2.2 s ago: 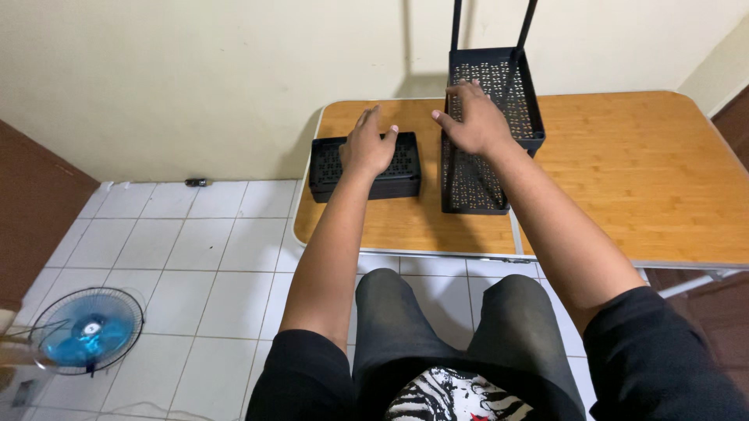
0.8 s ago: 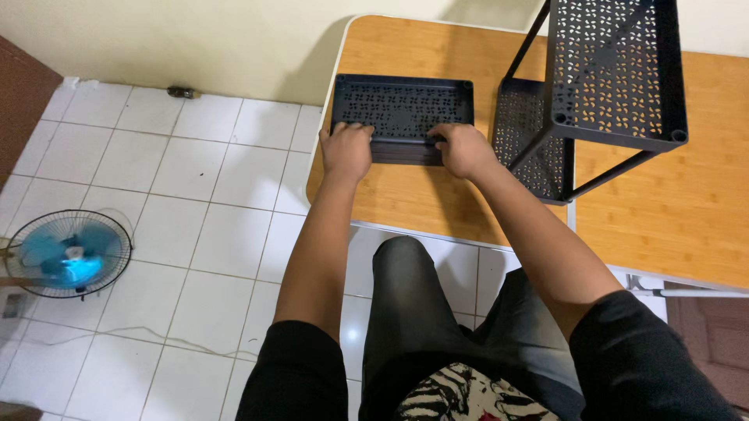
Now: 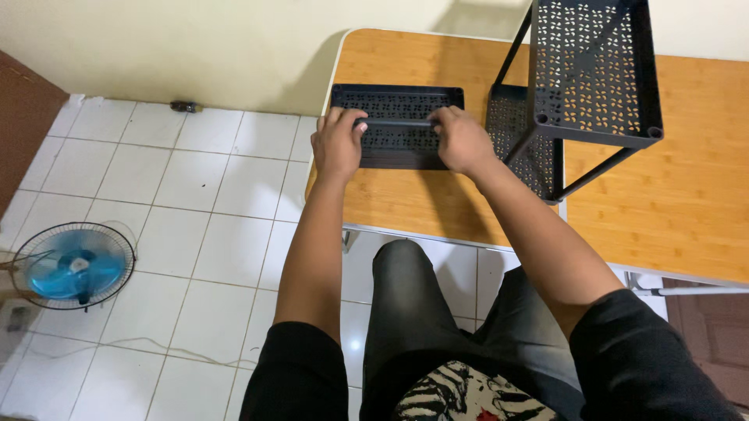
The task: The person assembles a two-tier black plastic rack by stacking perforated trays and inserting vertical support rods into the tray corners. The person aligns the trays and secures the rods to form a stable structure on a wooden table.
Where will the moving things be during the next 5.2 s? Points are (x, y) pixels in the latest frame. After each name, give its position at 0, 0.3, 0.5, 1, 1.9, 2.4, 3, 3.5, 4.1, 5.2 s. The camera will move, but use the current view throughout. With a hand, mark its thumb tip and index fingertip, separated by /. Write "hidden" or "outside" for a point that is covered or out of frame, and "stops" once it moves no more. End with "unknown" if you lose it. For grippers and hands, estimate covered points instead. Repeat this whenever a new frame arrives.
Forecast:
black plastic support rod: (394, 122) (396, 107) (401, 100) (457, 52) (574, 19) (579, 16) (576, 6) (575, 12) (572, 18) (598, 3)
left hand: (363, 128)/(362, 118) (363, 111)/(352, 89) (363, 100)/(343, 75) (422, 27)/(420, 15) (585, 31)/outside outside outside/(604, 9) outside/(597, 20) (616, 17)/(590, 30) outside
right hand: (440, 129)/(434, 122) (451, 113)/(440, 101) (462, 107)/(452, 98) (513, 99)/(512, 83) (546, 101)/(561, 78) (541, 104)/(557, 81) (536, 101)/(529, 89) (541, 106)/(524, 97) (540, 112)/(529, 101) (539, 104)/(540, 108)

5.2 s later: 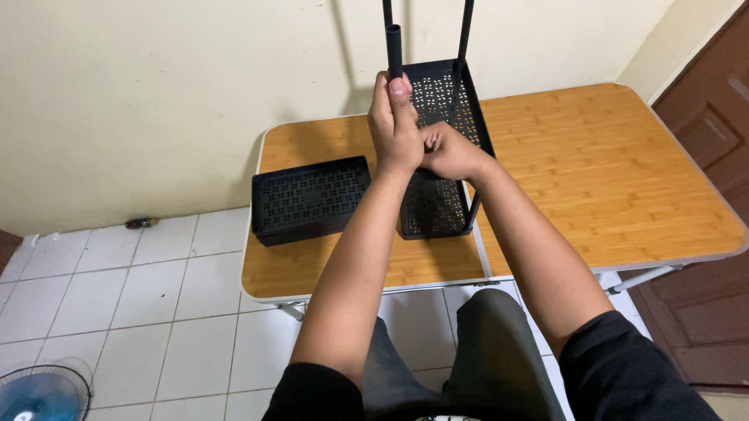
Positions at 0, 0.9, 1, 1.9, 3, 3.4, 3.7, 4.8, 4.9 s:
black plastic support rod: (399, 95) (402, 87) (404, 86) (388, 86) (391, 86) (392, 79) (389, 87) stops
left hand: (397, 80)/(413, 88) (429, 71)/(413, 104) (431, 69)/(416, 103) (408, 66)/(405, 99) (389, 76)/(400, 75) (389, 64)/(406, 71) (416, 71)/(403, 96) (394, 68)/(405, 69) (393, 70)/(405, 70)
right hand: (408, 161)/(409, 164) (401, 161)/(394, 153) (402, 162)/(395, 154) (403, 156)/(395, 156) (403, 152)/(398, 153) stops

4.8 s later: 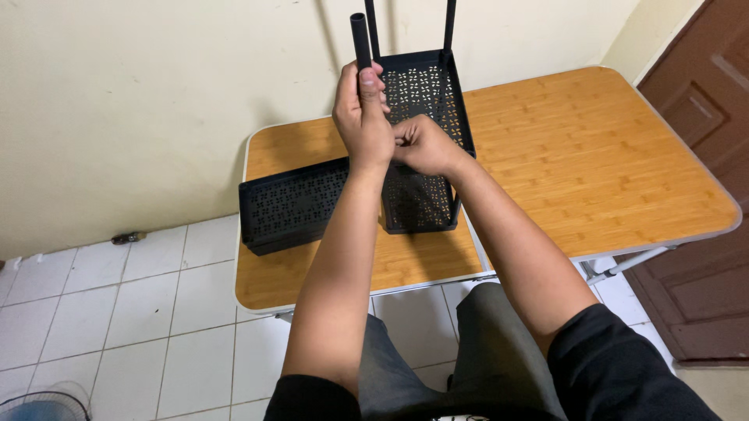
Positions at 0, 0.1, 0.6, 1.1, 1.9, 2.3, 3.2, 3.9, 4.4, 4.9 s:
left hand: (367, 70)/(380, 69) (366, 72)/(380, 70) (393, 67)/(380, 98) (391, 67)/(376, 100) (389, 67)/(376, 96) (389, 66)/(381, 94) (395, 58)/(378, 96) (366, 71)/(373, 76) (356, 68)/(372, 69) (388, 69)/(380, 98)
right hand: (384, 151)/(387, 157) (386, 153)/(383, 155) (383, 156)/(376, 156) (380, 157)/(370, 152) (376, 153)/(376, 140) (377, 155)/(376, 153) (385, 153)/(377, 154) (381, 156)/(372, 151) (381, 152)/(381, 159) (389, 154)/(380, 158)

